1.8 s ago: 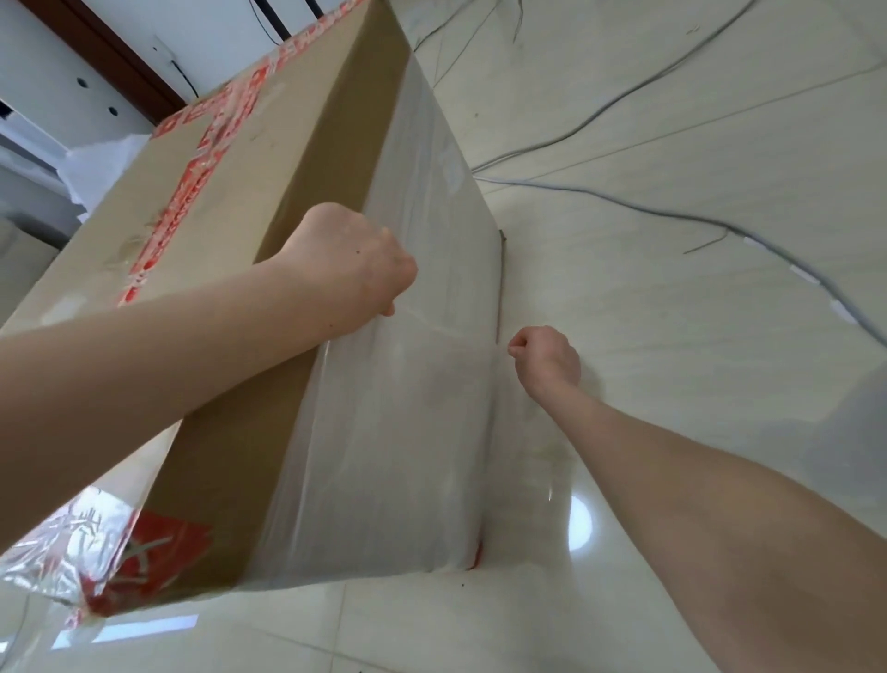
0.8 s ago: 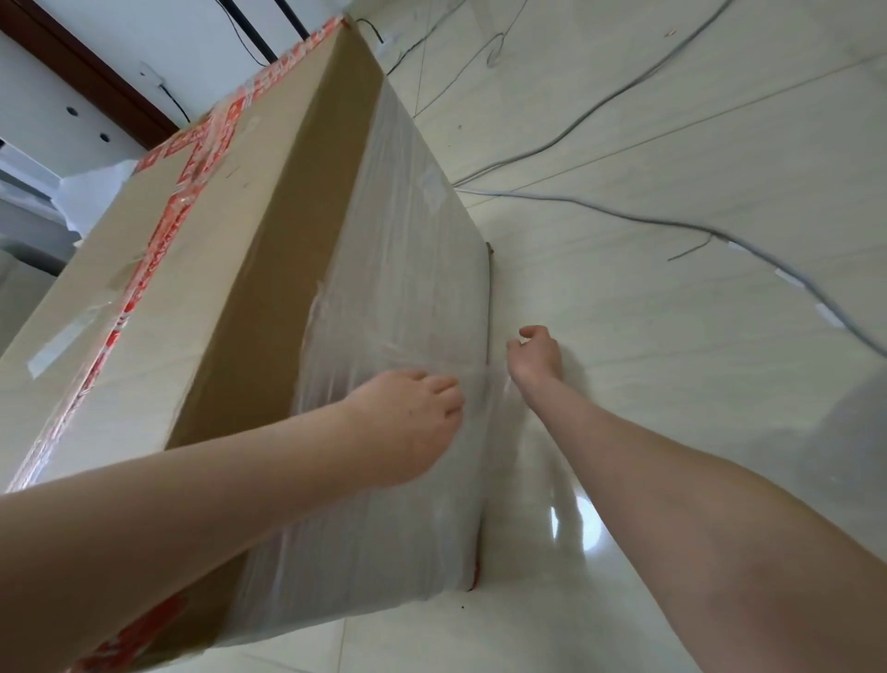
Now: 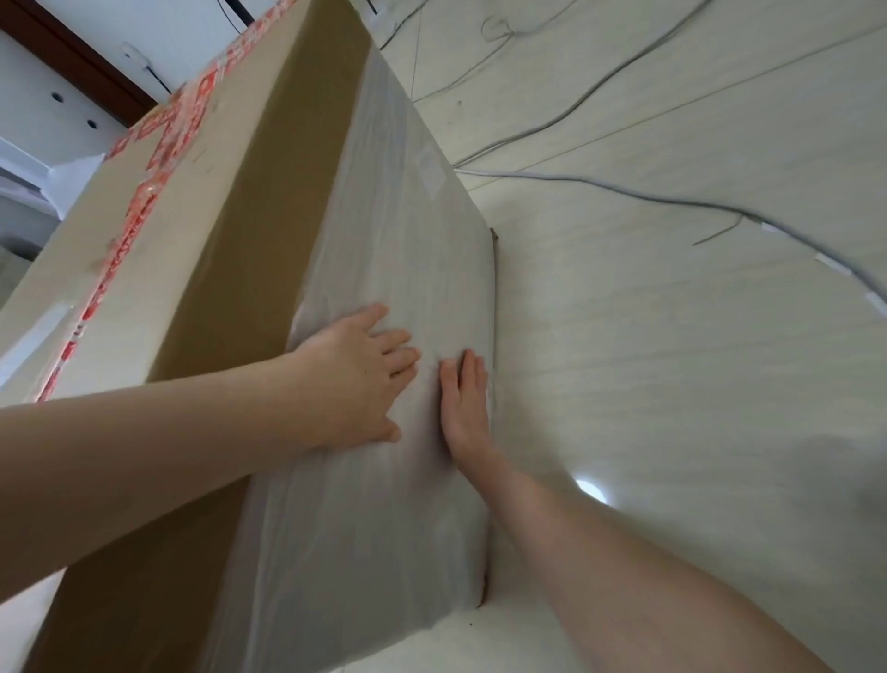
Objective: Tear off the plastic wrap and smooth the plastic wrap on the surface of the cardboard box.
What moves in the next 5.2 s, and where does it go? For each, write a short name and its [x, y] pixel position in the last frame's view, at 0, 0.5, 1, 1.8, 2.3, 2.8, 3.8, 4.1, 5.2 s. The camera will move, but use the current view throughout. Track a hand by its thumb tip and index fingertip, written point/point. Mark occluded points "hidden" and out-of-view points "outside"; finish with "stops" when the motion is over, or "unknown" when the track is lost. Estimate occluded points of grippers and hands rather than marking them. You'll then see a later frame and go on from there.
left hand: [406, 425]/[425, 354] [414, 324]/[429, 265] [429, 451]/[444, 388] [392, 344]/[412, 288] [432, 446]/[450, 374] [395, 346]/[406, 272] [432, 399]/[448, 326] [411, 447]/[428, 374] [425, 398]/[437, 320]
right hand: [445, 363]/[467, 352] [482, 317]/[506, 310] [443, 391]/[463, 358] [458, 331]/[471, 317] [449, 373]/[467, 375] [482, 332]/[502, 325] [473, 348]/[497, 332] [431, 374]/[455, 353] [437, 346]/[460, 316]

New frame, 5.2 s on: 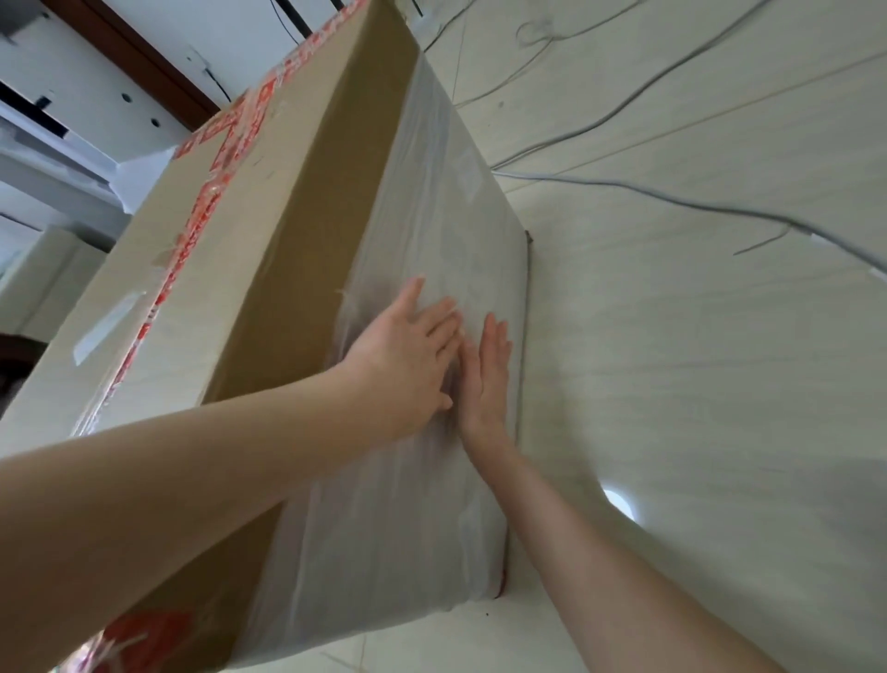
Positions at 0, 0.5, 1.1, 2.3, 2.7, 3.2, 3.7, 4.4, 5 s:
left hand: [455, 393]/[469, 319] [419, 374]/[432, 299] [482, 400]/[488, 318] [460, 414]/[474, 343] [469, 381]/[475, 305] [444, 389]/[455, 314] [433, 363]/[441, 284] [434, 351]/[445, 280] [452, 280]/[456, 212]
right hand: [468, 344]/[492, 317] [425, 318]/[447, 291] [487, 341]/[511, 329] [488, 344]/[512, 337] [495, 327]/[520, 313] [456, 343]/[481, 323] [431, 337]/[458, 305] [424, 321]/[448, 295] [514, 300]/[532, 293]

